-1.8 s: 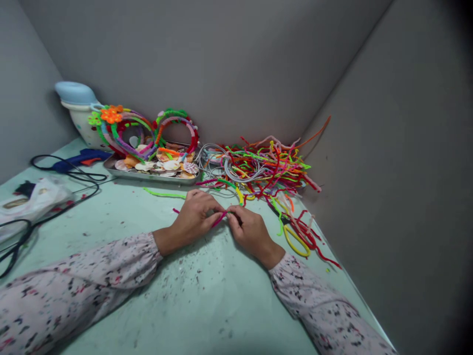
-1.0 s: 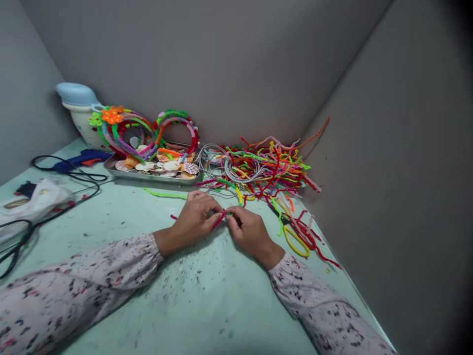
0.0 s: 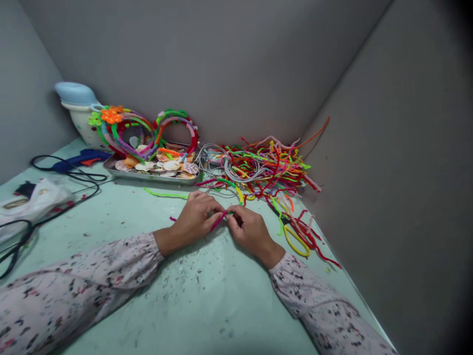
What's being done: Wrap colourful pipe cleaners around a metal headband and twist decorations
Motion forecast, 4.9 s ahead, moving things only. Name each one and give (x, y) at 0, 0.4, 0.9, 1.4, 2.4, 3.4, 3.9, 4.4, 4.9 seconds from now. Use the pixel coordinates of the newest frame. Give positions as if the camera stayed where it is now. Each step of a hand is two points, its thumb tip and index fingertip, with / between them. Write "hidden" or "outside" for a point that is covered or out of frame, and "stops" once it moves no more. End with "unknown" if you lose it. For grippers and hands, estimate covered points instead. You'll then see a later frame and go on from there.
magenta pipe cleaner: (217, 223) (217, 224) (218, 222) (219, 217) (196, 247) (203, 200) (201, 213) (215, 214) (218, 203)
left hand: (223, 214)/(224, 214) (222, 214)/(223, 216) (223, 213)/(224, 216) (235, 257)/(236, 256) (222, 211)/(222, 212) (223, 209)/(218, 217) (223, 208)/(221, 213) (221, 209)/(224, 212) (222, 210)/(227, 210)

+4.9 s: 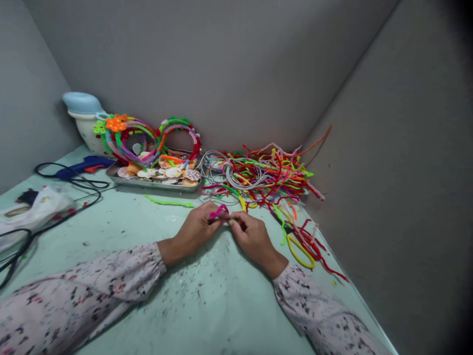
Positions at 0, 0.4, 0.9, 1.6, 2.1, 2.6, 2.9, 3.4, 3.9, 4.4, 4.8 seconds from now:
magenta pipe cleaner: (220, 211) (221, 204) (221, 202) (220, 196) (222, 190) (221, 187) stops

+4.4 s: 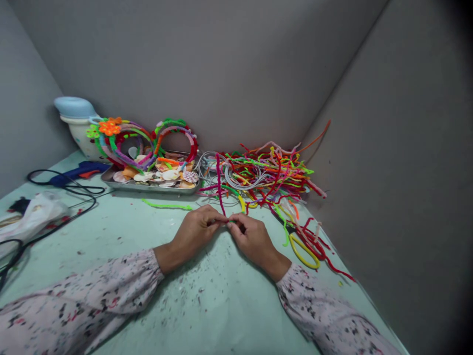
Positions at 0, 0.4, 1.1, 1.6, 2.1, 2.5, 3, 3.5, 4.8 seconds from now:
magenta pipe cleaner: (220, 186) (219, 186) (218, 188) (221, 187) (215, 187) (207, 193) stops

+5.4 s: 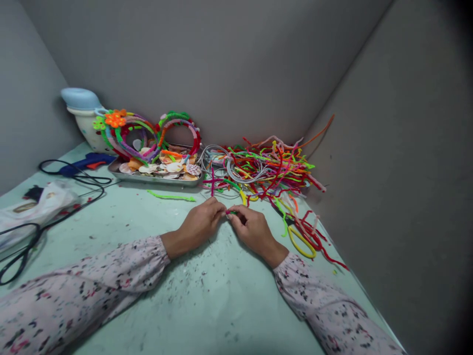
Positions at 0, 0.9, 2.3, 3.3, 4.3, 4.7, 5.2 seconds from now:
magenta pipe cleaner: (213, 186) (222, 191) (206, 201) (200, 207) (194, 215) (204, 202) (217, 180)
left hand: (223, 213)/(225, 217) (221, 209)/(224, 197) (221, 209)/(229, 208) (229, 211)/(227, 210) (228, 214)/(225, 214) stops
right hand: (231, 216)/(228, 213) (239, 209)/(234, 206) (238, 211)/(233, 209) (235, 215)/(229, 212) stops

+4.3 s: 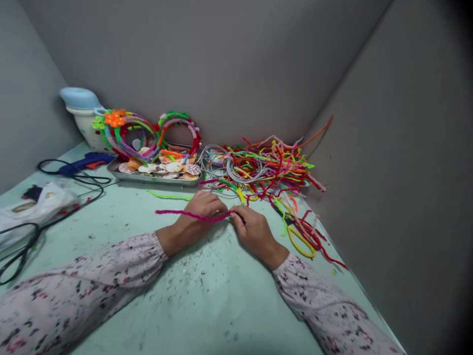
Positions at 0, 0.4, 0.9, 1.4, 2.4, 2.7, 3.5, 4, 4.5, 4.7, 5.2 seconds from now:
magenta pipe cleaner: (194, 215) (204, 202) (217, 180) (217, 180) (222, 180) (217, 180) (223, 180) stops

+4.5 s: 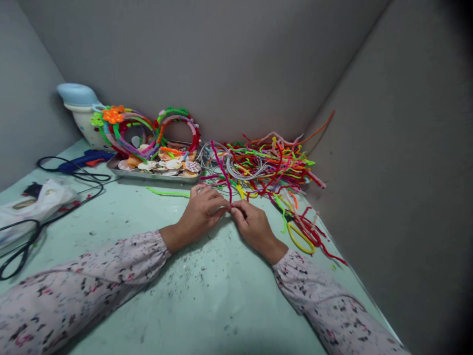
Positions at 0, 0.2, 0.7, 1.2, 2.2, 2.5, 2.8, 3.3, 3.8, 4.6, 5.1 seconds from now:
magenta pipe cleaner: (225, 174) (225, 174) (225, 175) (220, 181) (220, 183) (219, 182) (218, 183) (218, 184) (216, 184) stops

